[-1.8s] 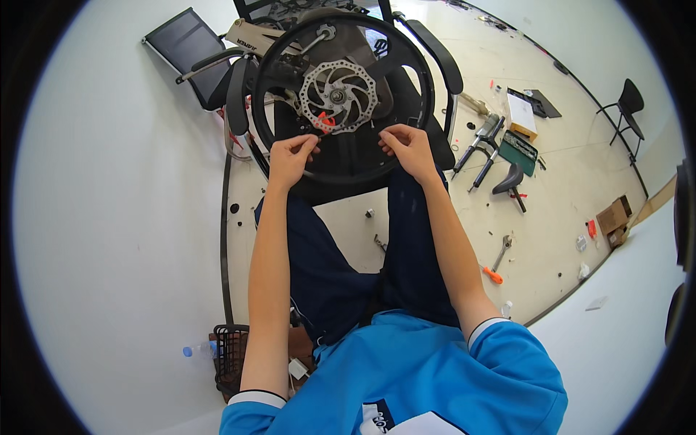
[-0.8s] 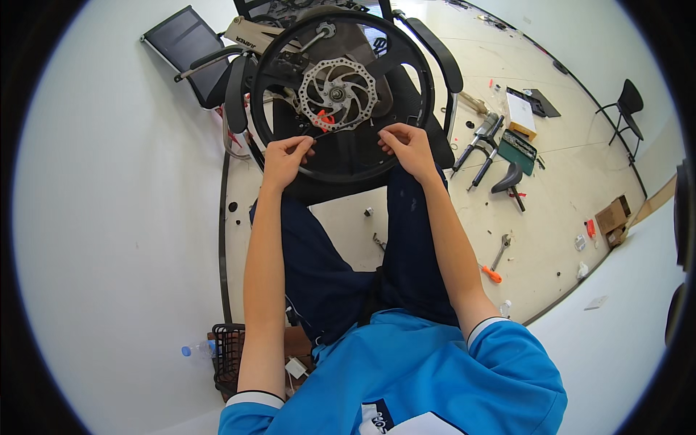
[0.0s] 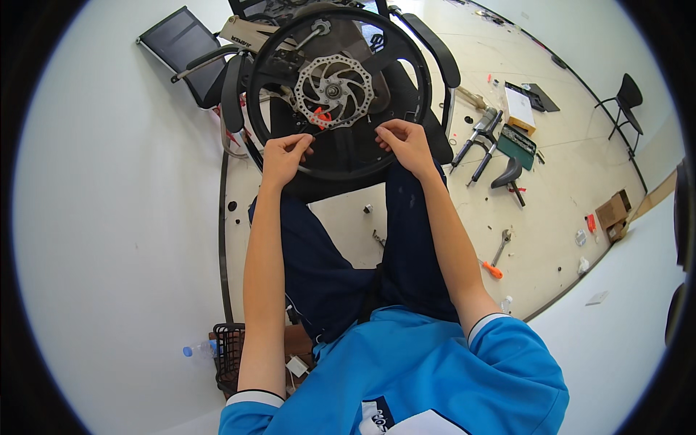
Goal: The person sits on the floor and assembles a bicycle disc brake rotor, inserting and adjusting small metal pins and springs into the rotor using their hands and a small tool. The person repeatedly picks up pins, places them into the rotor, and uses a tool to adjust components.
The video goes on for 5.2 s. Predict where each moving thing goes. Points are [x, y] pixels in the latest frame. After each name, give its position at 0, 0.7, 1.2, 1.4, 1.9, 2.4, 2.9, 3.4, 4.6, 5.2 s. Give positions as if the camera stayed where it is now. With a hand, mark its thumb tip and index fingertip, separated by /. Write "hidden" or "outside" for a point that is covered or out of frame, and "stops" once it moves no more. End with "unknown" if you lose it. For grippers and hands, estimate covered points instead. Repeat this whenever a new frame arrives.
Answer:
black L-shaped hex key: [321, 132] [310, 137] [314, 136] [315, 136] [314, 134] [308, 141] [308, 138] [301, 144] [306, 142] [306, 138]
left hand: [309, 138]/[312, 139] [297, 143]/[300, 143] [302, 141]/[305, 141] [303, 143]/[305, 144] [301, 139]/[304, 140] [293, 145]/[297, 147] [294, 144]/[297, 145] [285, 150]/[288, 152] [292, 147]/[294, 148] [292, 140]/[296, 144]

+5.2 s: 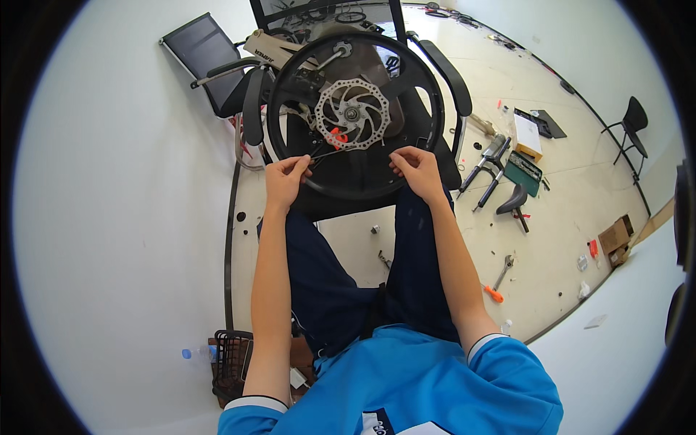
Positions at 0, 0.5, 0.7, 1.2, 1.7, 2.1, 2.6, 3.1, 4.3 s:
black L-shaped hex key: [322, 156] [331, 159] [340, 165] [326, 166] [360, 136] hidden hidden hidden hidden
left hand: [308, 156]/[312, 160] [320, 168]/[323, 170] [328, 173]/[330, 174] [315, 174]/[318, 174] [346, 170]/[348, 168] [352, 179]/[353, 178] [353, 189]/[353, 188] [360, 192]/[359, 190] [364, 191]/[362, 189]
right hand: [393, 155]/[390, 156] [376, 151]/[371, 160] [352, 143]/[345, 162] [344, 149]/[338, 156] [366, 122]/[361, 135] [368, 106]/[370, 106] [368, 105]/[369, 104] [369, 102]/[370, 102] [365, 108]/[366, 109]

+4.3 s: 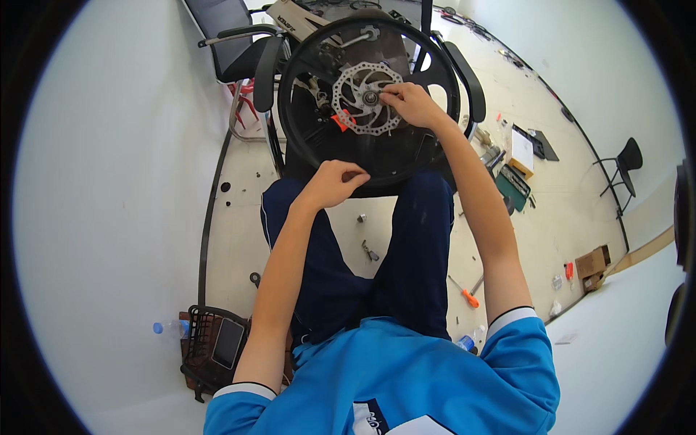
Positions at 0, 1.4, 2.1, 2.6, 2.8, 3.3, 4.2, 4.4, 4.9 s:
black L-shaped hex key: hidden [413, 75] [419, 80] [388, 109] [395, 105] [391, 106] [400, 104] [404, 102] [400, 93]
left hand: [367, 176]/[365, 174] [380, 99]/[381, 92] [375, 102]/[374, 94] [373, 110]/[377, 94] [376, 112]/[378, 95] [380, 114]/[375, 96] [382, 97]/[381, 89] stops
right hand: [383, 94]/[382, 95] [418, 69]/[416, 72] [418, 76]/[415, 77] [382, 108]/[383, 88] [386, 105]/[386, 87] [381, 106]/[381, 90] [389, 100]/[390, 87] [388, 100]/[390, 85] [383, 124]/[373, 80]

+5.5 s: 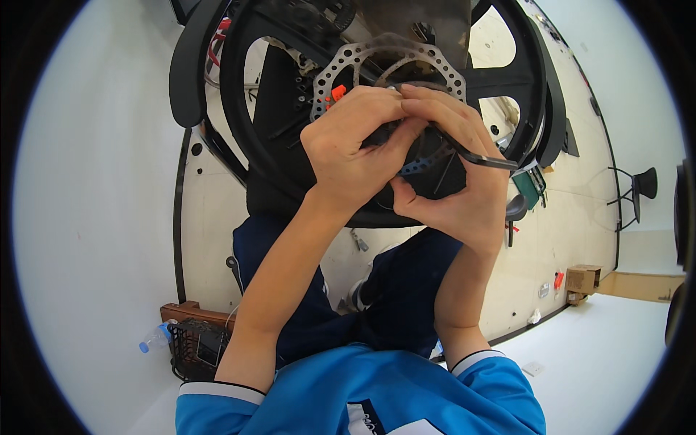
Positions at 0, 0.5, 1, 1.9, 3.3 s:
black L-shaped hex key: [459, 147] [463, 159] [462, 161] [468, 180] [432, 171]
left hand: [416, 118]/[411, 106] [419, 118]/[413, 108] [424, 123]/[418, 106] [419, 122]/[422, 108] [389, 113]/[403, 91]
right hand: [407, 178]/[407, 106] [418, 170]/[413, 106] [435, 138]/[448, 123] [434, 141]/[449, 127] [398, 158]/[410, 119]

